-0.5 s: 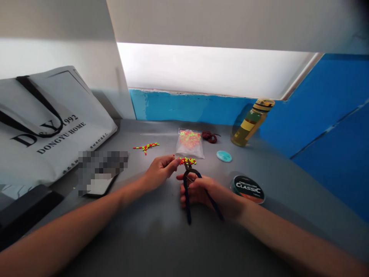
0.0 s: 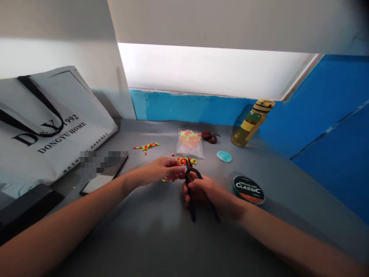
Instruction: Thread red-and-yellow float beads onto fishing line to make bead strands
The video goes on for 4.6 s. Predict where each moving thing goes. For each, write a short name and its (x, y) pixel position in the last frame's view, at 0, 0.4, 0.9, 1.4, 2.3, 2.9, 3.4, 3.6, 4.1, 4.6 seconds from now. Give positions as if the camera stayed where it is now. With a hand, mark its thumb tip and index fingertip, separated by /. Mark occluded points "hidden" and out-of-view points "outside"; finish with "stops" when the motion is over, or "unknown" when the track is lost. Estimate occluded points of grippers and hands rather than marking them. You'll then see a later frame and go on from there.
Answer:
left hand: (186, 168)/(183, 177) (184, 165)/(183, 173) (186, 167)/(182, 173) (186, 173)/(191, 161) (185, 169)/(182, 175) (183, 175)/(193, 162) (186, 169)/(185, 173) (186, 165)/(184, 172) (183, 165)/(183, 169) (181, 165)/(181, 168)
right hand: (187, 186)/(185, 181) (188, 186)/(187, 181) (187, 187)/(182, 178) (186, 188)/(183, 183) (188, 189)/(185, 184) (189, 191)/(184, 185) (192, 190)/(185, 182) (192, 189)/(187, 180) (190, 183)/(181, 178) (186, 179)/(181, 181)

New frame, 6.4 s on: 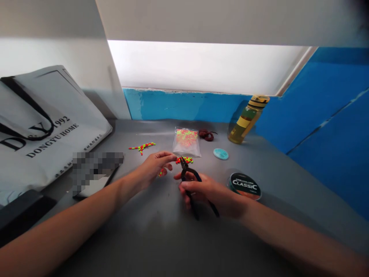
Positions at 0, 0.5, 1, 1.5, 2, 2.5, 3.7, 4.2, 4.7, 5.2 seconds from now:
blue-handled cutting pliers: (193, 185) (180, 211) (183, 216) stops
red-and-yellow bead strand: (161, 173) (162, 169) (164, 178) (165, 179) (166, 176) (141, 168) hidden (148, 159) stops
left hand: (178, 156)/(176, 159) (178, 156)/(176, 160) (185, 161)/(187, 161) (184, 160)/(186, 161) (185, 160)/(187, 161) (156, 137)/(158, 138) (161, 170)/(164, 171) (165, 176)/(168, 180) (168, 165)/(164, 166) (165, 178)/(164, 182)
right hand: (180, 185)/(177, 180) (173, 223)/(176, 201) (178, 170)/(175, 166) (183, 164)/(185, 170) (181, 166)/(181, 171) (182, 169)/(183, 172) stops

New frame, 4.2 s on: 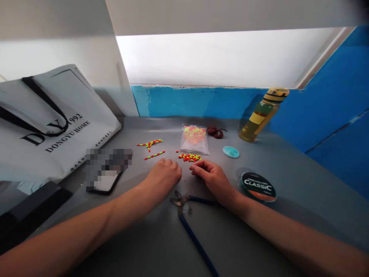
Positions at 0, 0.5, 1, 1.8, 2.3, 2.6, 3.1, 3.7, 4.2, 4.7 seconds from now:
left hand: (173, 173)/(175, 177) (175, 162)/(171, 163) (172, 175)/(171, 179) (171, 176)/(169, 179) (187, 171)/(185, 174) (190, 172)/(188, 175) (190, 169)/(189, 171) stops
right hand: (191, 166)/(192, 169) (191, 166)/(192, 170) (191, 166)/(192, 169) (191, 166)/(192, 169) (191, 166)/(191, 170) (190, 167)/(190, 172) (193, 164)/(195, 170) (194, 169)/(196, 177) (194, 172)/(195, 179) (193, 173)/(194, 179)

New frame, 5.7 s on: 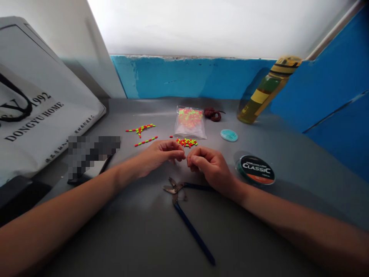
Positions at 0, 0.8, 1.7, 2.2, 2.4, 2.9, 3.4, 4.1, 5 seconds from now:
left hand: (187, 155)/(184, 156) (208, 158)/(201, 161) (210, 158)/(201, 161) (210, 158)/(202, 160) (209, 157)/(203, 159) (208, 156)/(203, 158) (208, 155)/(203, 159) stops
right hand: (192, 159)/(193, 167) (213, 160)/(216, 181) (214, 161)/(216, 180) (213, 159)/(214, 179) stops

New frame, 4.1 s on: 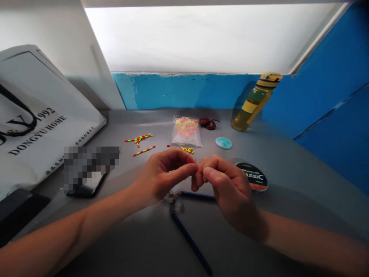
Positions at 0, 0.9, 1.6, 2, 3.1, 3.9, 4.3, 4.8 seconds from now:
left hand: (201, 166)/(196, 170) (200, 167)/(194, 170) (199, 165)/(193, 168) (196, 159)/(190, 161) (200, 168)/(194, 171) (198, 170)/(192, 174) (198, 171)/(192, 175) (196, 169)/(190, 173)

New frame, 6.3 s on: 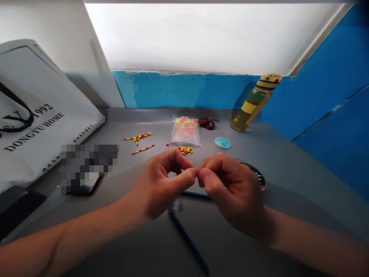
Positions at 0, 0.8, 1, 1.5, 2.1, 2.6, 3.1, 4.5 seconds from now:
left hand: (199, 172)/(190, 175) (201, 172)/(194, 178) (200, 173)/(194, 180) (194, 174)/(193, 179) (193, 170)/(193, 172) (197, 166)/(190, 175) (194, 168)/(189, 175) (185, 149)/(183, 157)
right hand: (202, 171)/(210, 187) (205, 174)/(212, 189) (204, 173)/(213, 189) (200, 171)/(204, 185) (199, 169)/(203, 183) (194, 176)/(201, 187) (193, 175)/(200, 187) (183, 164)/(183, 168)

